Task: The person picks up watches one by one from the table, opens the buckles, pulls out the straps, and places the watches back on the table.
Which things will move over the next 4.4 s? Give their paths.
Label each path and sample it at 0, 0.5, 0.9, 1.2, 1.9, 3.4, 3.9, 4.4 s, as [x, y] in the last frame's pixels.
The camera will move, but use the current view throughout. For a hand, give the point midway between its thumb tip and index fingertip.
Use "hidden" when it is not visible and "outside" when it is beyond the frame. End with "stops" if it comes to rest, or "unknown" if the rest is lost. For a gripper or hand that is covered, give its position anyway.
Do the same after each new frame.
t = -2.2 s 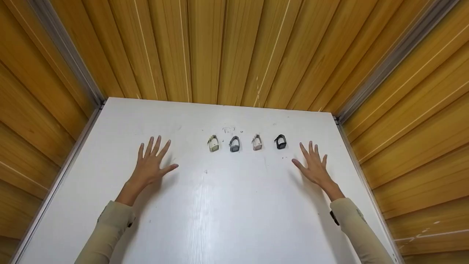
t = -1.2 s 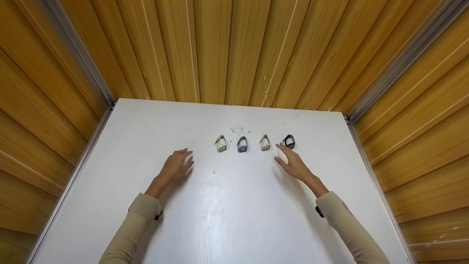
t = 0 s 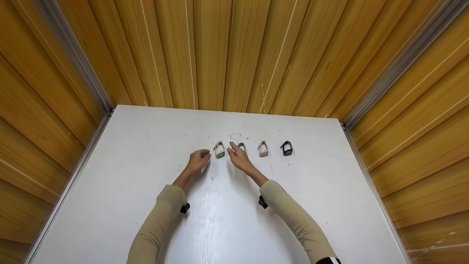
cream-strapped wristwatch: [219, 150] [219, 150] [219, 151] [220, 152] [221, 150] [232, 159] stops
left hand: [214, 155] [218, 154] [218, 154] [219, 155] [219, 153] [234, 160] stops
right hand: [234, 148] [232, 151] [229, 153] [229, 156] [230, 152] [242, 156] stops

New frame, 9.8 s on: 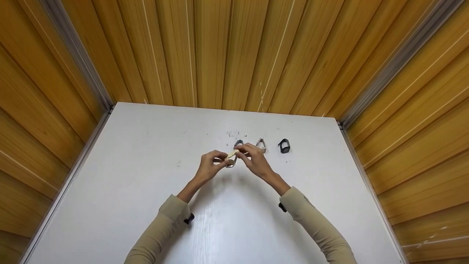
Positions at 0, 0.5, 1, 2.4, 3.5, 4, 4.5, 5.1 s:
right hand: [239, 154] [239, 152] [238, 154] [243, 151] [246, 147] [244, 150] stops

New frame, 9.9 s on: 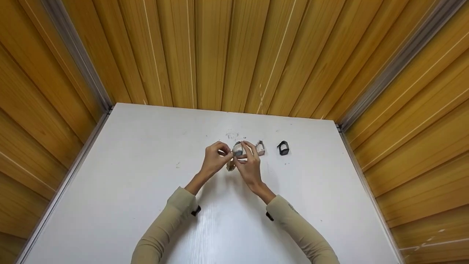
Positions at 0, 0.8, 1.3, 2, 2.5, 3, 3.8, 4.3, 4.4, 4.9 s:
right hand: [241, 151] [242, 149] [244, 149] [242, 152] [240, 155] [238, 157] stops

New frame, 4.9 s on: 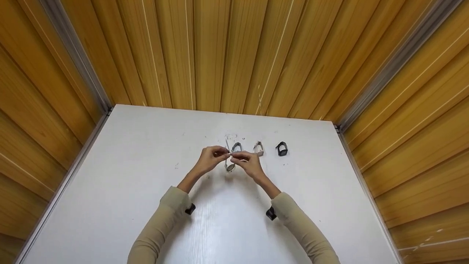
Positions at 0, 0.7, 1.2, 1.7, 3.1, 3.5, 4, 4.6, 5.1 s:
cream-strapped wristwatch: [229, 161] [229, 161] [229, 163] [228, 162] [229, 163] [228, 163] [220, 160] [203, 157] [187, 158]
left hand: [234, 157] [235, 157] [234, 159] [232, 155] [228, 151] [221, 148] [212, 145] [195, 145] [180, 146]
right hand: [235, 160] [237, 161] [235, 162] [235, 162] [236, 161] [240, 159] [235, 149] [217, 146] [200, 148]

